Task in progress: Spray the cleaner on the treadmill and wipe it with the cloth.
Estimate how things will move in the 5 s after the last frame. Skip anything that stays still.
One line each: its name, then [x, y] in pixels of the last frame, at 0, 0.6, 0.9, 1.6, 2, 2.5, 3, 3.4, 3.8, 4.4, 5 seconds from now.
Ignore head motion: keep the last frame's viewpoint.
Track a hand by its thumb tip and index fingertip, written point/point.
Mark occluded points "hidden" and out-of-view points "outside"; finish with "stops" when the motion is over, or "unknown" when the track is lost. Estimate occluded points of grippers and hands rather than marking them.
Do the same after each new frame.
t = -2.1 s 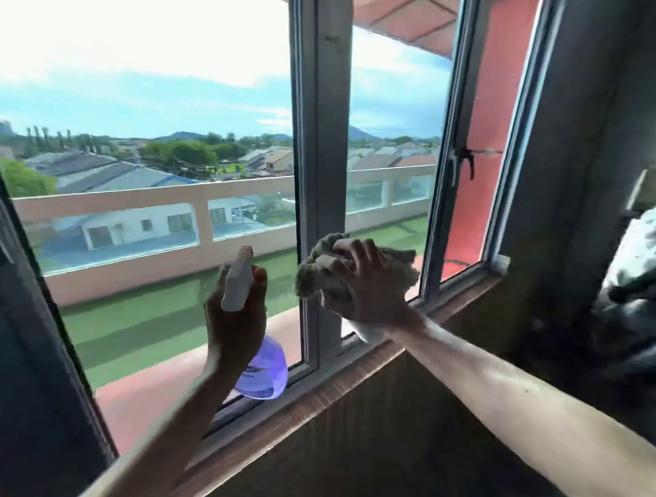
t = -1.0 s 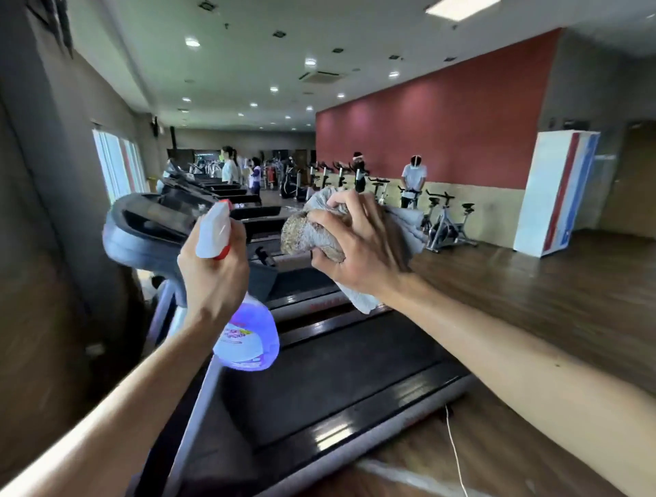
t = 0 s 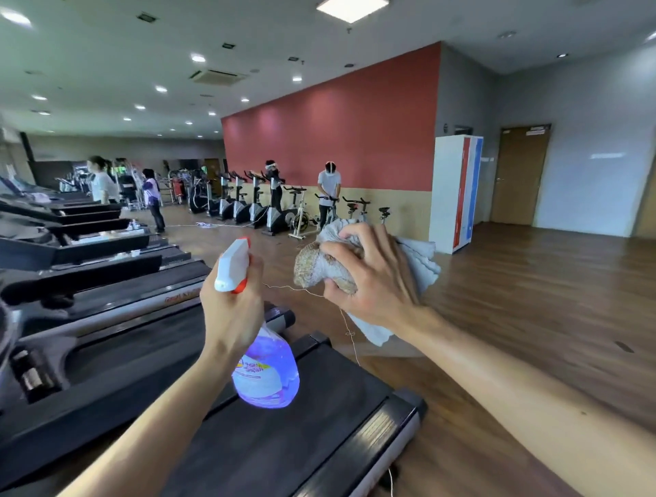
purple spray bottle: [260, 350] [305, 291] [285, 271] [275, 258] [285, 262] [294, 310] [265, 367] [262, 428] [267, 465] [279, 463] [292, 442]
stained white cloth: [367, 273] [359, 230] [334, 223] [308, 216] [308, 219] [294, 269] [267, 318] [259, 375] [258, 403] [268, 396] [288, 375]
left hand: [254, 253]/[258, 260] [290, 233]/[289, 245] [273, 223]/[271, 232] [260, 217]/[261, 225] [265, 229]/[265, 235] [265, 287]/[270, 292] [232, 348]/[232, 355] [224, 423]/[226, 419] [224, 460]/[222, 458] [240, 452]/[242, 454] [264, 421]/[263, 429]
right hand: [330, 274]/[331, 248] [338, 233]/[336, 218] [314, 228]/[314, 212] [291, 218]/[290, 206] [297, 222]/[294, 213] [287, 276]/[278, 270] [259, 327]/[249, 321] [252, 385]/[243, 383] [251, 414]/[243, 414] [259, 406]/[253, 405] [278, 383]/[273, 381]

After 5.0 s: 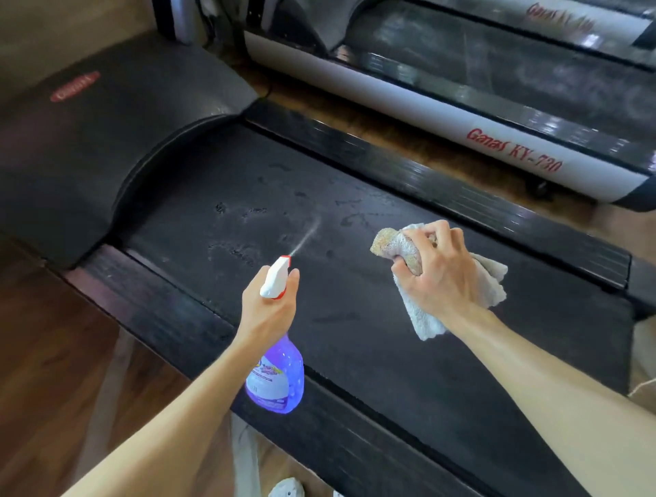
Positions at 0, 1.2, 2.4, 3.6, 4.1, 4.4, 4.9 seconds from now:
purple spray bottle: [275, 359] [403, 429] [271, 331] [181, 288] [137, 275] [115, 268] [81, 258]
stained white cloth: [437, 272] [652, 400] [427, 290] [317, 248] [250, 230] [200, 225] [177, 216]
left hand: [294, 271]/[287, 278] [488, 379]/[480, 377] [272, 266]/[267, 281] [147, 233]/[148, 245] unknown
right hand: [400, 258]/[405, 241] [615, 364]/[617, 348] [396, 267]/[404, 252] [286, 235]/[296, 225] [223, 225]/[230, 217] [175, 222]/[182, 215] [151, 213]/[159, 207]

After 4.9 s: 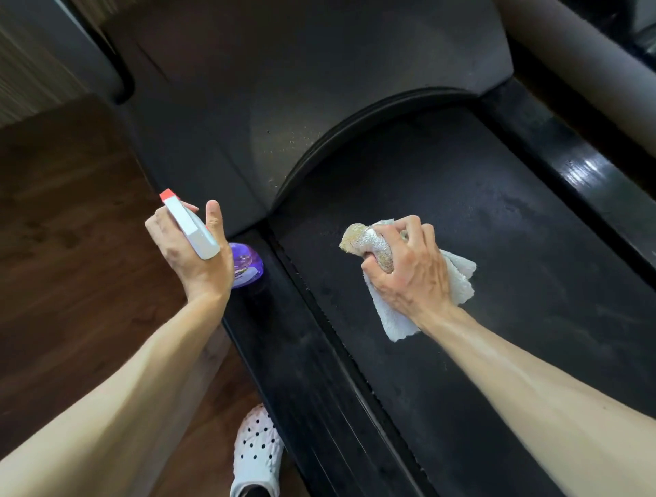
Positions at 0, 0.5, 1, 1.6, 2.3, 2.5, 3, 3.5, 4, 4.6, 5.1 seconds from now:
purple spray bottle: [232, 258] [232, 258] [221, 250] stops
stained white cloth: [406, 273] [418, 273] [449, 279] [485, 301] [401, 292] [399, 292] [397, 308] [397, 304] [374, 314] [412, 299] [411, 305]
left hand: [207, 203]/[195, 215] [245, 231]/[170, 195] [287, 226]/[225, 162] [367, 258]/[349, 189] [347, 265]/[339, 214] [336, 281]/[332, 229] [316, 274]/[316, 237] [314, 274]/[312, 232] [307, 270]/[304, 229] [305, 270]/[304, 228] [362, 249]/[368, 204]
right hand: [371, 253]/[375, 236] [383, 252]/[388, 235] [412, 251]/[419, 232] [454, 265]/[462, 255] [380, 272]/[389, 244] [379, 275]/[388, 245] [373, 291]/[380, 263] [378, 286]/[398, 254] [345, 293]/[356, 262] [381, 279]/[399, 250] [382, 282]/[399, 253]

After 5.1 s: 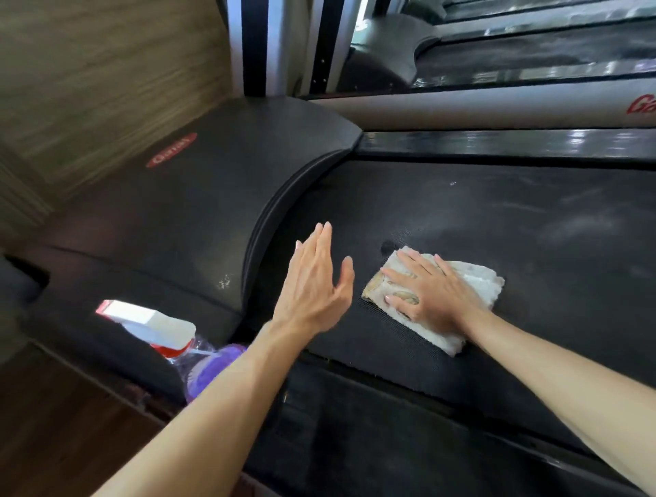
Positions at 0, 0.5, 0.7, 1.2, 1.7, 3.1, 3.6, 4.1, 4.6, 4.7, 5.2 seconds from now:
stained white cloth: [435, 297] [387, 300] [370, 297] [357, 278] [332, 239] [313, 260] [326, 274] [324, 305] [308, 309] [331, 312] [309, 279]
left hand: [346, 257]/[323, 220] [289, 200]/[280, 168] [265, 191]/[262, 167] [239, 222]/[243, 203] [234, 222]/[238, 200] stops
right hand: [392, 294]/[385, 266] [344, 295]/[341, 267] [329, 293]/[327, 264] [319, 275]/[333, 235] [295, 233]/[310, 209] [274, 260]/[277, 238] [292, 277]/[289, 254] [296, 319]/[283, 294] [275, 318]/[268, 291] [302, 322]/[290, 295] [274, 283]/[273, 257]

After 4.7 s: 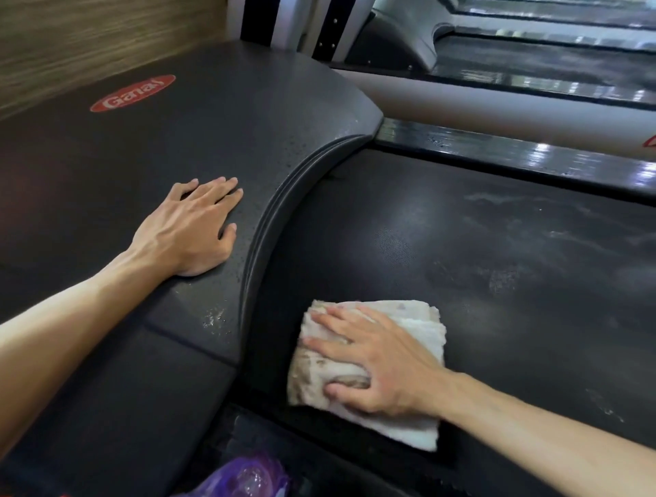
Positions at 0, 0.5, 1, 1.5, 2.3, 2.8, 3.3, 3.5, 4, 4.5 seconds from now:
stained white cloth: [369, 369] [330, 309] [363, 252] [391, 271] [376, 234] [381, 242] [352, 215] [385, 222] [355, 253] [339, 249]
right hand: [327, 382]/[307, 334] [283, 313]/[280, 272] [318, 245]/[320, 215] [351, 270]/[340, 240] [336, 225]/[336, 200] [343, 240]/[335, 214] [320, 212]/[318, 186] [353, 220]/[345, 194] [324, 261]/[309, 226] [296, 244]/[295, 212]

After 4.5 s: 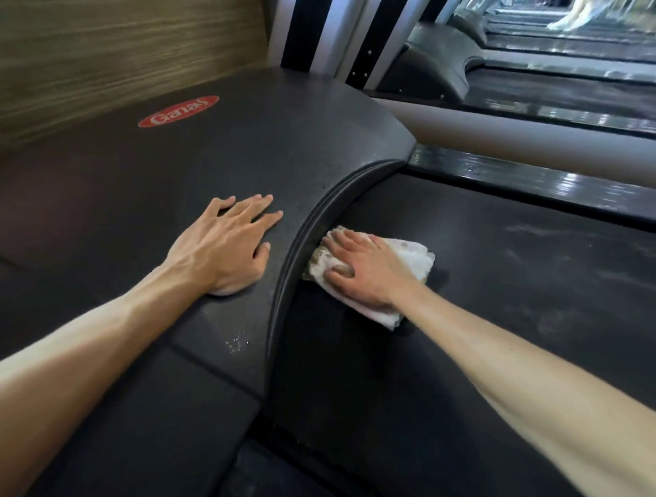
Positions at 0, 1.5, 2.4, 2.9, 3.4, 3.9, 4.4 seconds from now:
stained white cloth: [371, 275] [526, 440] outside outside outside [614, 403] [594, 349]
left hand: [270, 238]/[279, 204] outside [432, 383]/[458, 333] [448, 378]/[459, 332] [455, 377]/[461, 329] [461, 357]/[450, 308] [507, 370]/[492, 316]
right hand: [328, 267]/[326, 234] [474, 438]/[445, 361] outside/[506, 424] outside/[514, 408] [580, 493]/[539, 406] [558, 395]/[535, 338] [548, 338]/[529, 295]

